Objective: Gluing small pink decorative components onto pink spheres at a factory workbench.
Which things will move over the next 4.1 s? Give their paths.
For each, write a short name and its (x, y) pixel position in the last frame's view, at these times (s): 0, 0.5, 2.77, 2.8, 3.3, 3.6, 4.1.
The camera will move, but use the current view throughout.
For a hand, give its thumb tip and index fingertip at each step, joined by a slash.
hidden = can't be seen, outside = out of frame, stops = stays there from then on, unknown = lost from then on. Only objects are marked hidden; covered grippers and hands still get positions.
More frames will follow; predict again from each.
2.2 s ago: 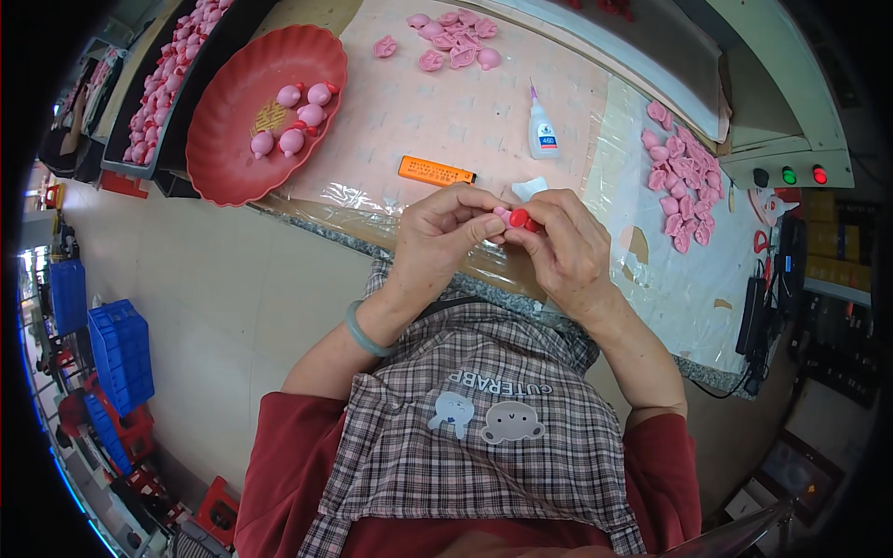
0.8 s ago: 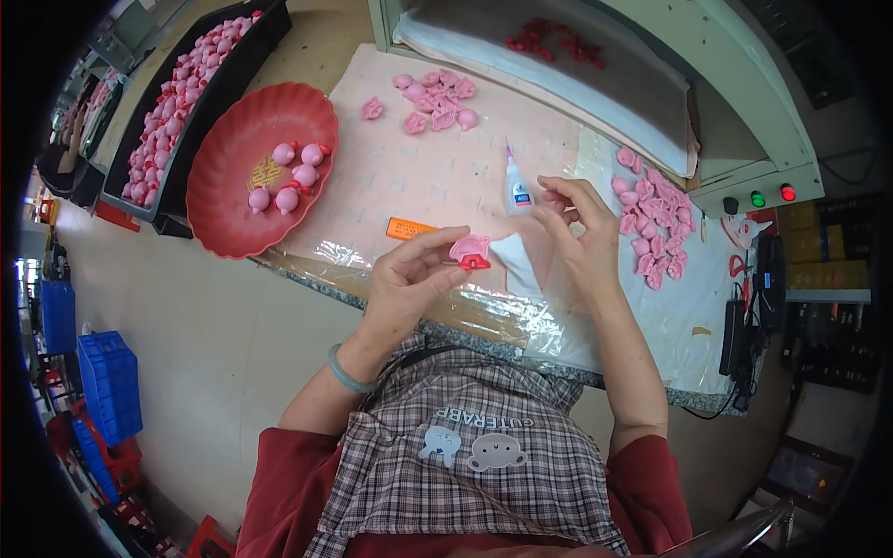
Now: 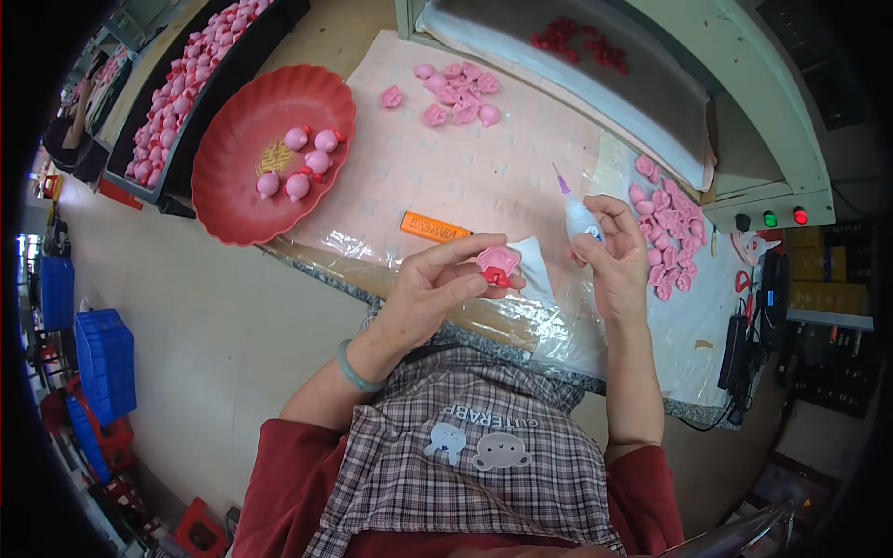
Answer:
pink toy half-shell with red feet: (498, 265) (515, 285) (515, 287) stops
small glue bottle with purple nozzle: (580, 223) (597, 271) (579, 307) stops
left hand: (486, 278)/(498, 233) (504, 304)/(519, 256) (504, 310)/(517, 260) (505, 311)/(517, 261) (507, 311)/(519, 263) stops
right hand: (573, 235)/(581, 198) (593, 277)/(604, 236) (578, 309)/(602, 269) (579, 309)/(604, 268) (573, 308)/(595, 269) stops

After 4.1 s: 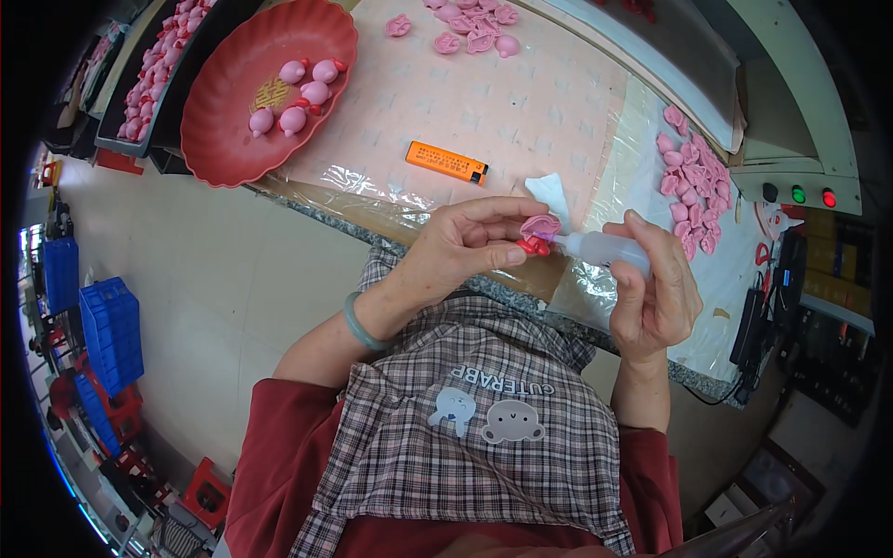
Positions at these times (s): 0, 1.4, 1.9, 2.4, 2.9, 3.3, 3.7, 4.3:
pink toy half-shell with red feet: (539, 233) (535, 233) (532, 226) (529, 223) (527, 220) stops
left hand: (526, 255)/(541, 207) (522, 256)/(540, 210) (519, 250)/(533, 200) (516, 246)/(529, 196) (517, 243)/(529, 193) (516, 242)/(528, 193) stops

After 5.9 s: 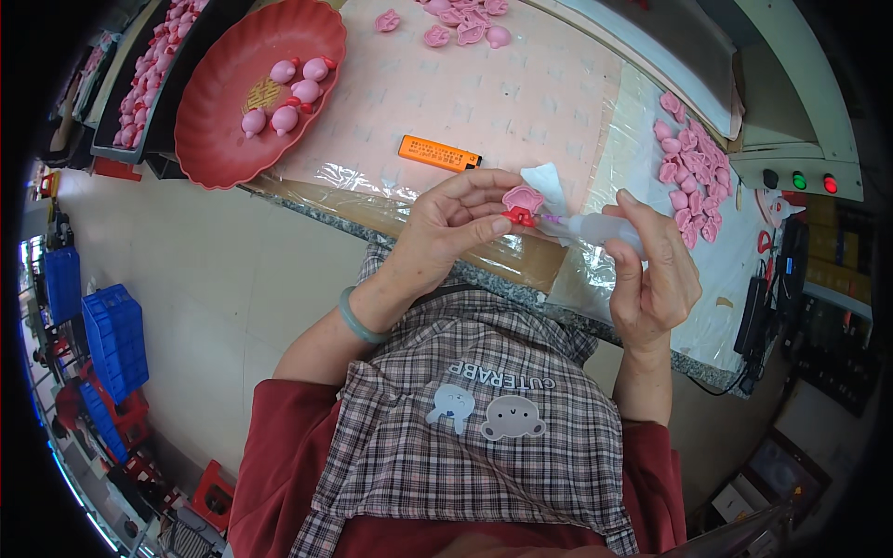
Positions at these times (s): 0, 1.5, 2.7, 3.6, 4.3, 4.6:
small glue bottle with purple nozzle: (606, 230) (624, 217) (613, 218) (624, 165) (541, 141) (561, 138)
right hand: (600, 233)/(623, 193) (644, 221)/(652, 180) (620, 223)/(635, 184) (617, 174)/(637, 145) (559, 155)/(548, 124) (552, 154)/(564, 127)

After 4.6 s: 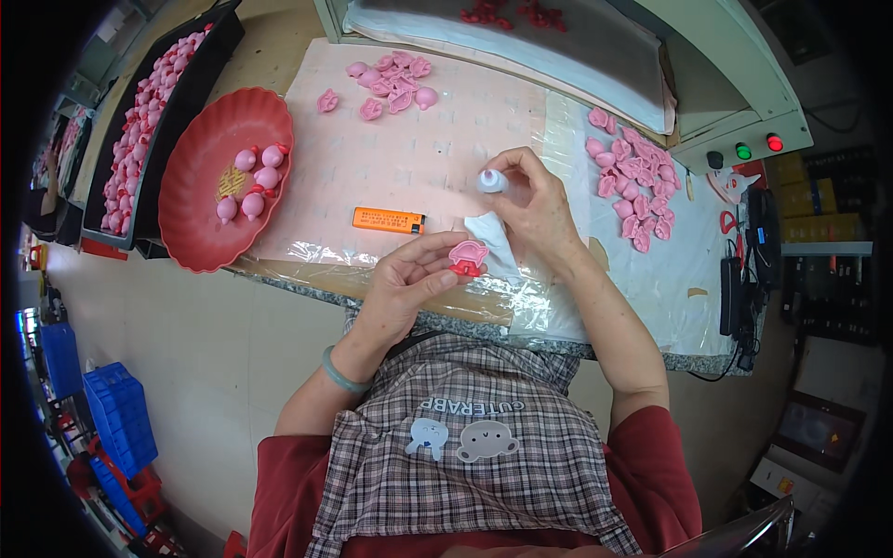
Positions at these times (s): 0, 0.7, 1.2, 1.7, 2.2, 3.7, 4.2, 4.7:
pink toy half-shell with red feet: (467, 258) (465, 257) (464, 257) (464, 258) (465, 257) (476, 278) (473, 277) (466, 271)
pink rounded toy half-shell: (607, 187) (605, 189) (593, 198) (568, 204) (571, 210) (488, 272) (482, 271) (476, 264)
left hand: (456, 274)/(461, 233) (452, 274)/(460, 235) (452, 275)/(460, 235) (452, 275)/(460, 235) (450, 273)/(458, 234) (470, 285)/(473, 254) (470, 286)/(472, 250) (456, 267)/(466, 242)
right hand: (489, 197)/(495, 170) (610, 192)/(607, 176) (595, 201)/(597, 193) (590, 210)/(586, 189) (590, 212)/(595, 197) (498, 285)/(490, 263) (493, 285)/(484, 261) (476, 281)/(474, 244)

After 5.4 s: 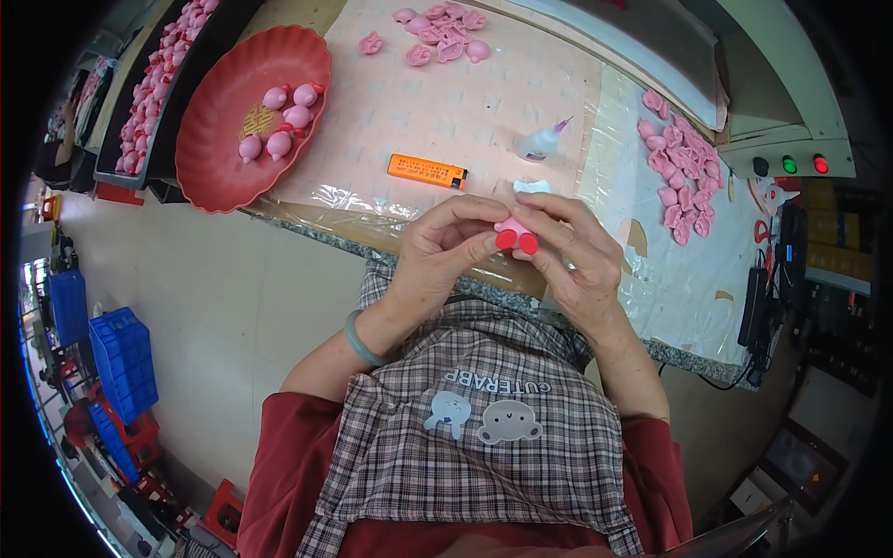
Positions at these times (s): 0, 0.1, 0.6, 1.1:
pink toy half-shell with red feet: (515, 237) (512, 239) (502, 218) (504, 185)
pink rounded toy half-shell: (515, 227) (510, 230) (499, 210) (495, 178)
left hand: (495, 241)/(502, 214) (494, 242)/(501, 214) (483, 227)/(486, 208) (485, 197)/(484, 185)
right hand: (525, 246)/(520, 208) (525, 245)/(516, 209) (513, 228)/(503, 190) (510, 188)/(496, 157)

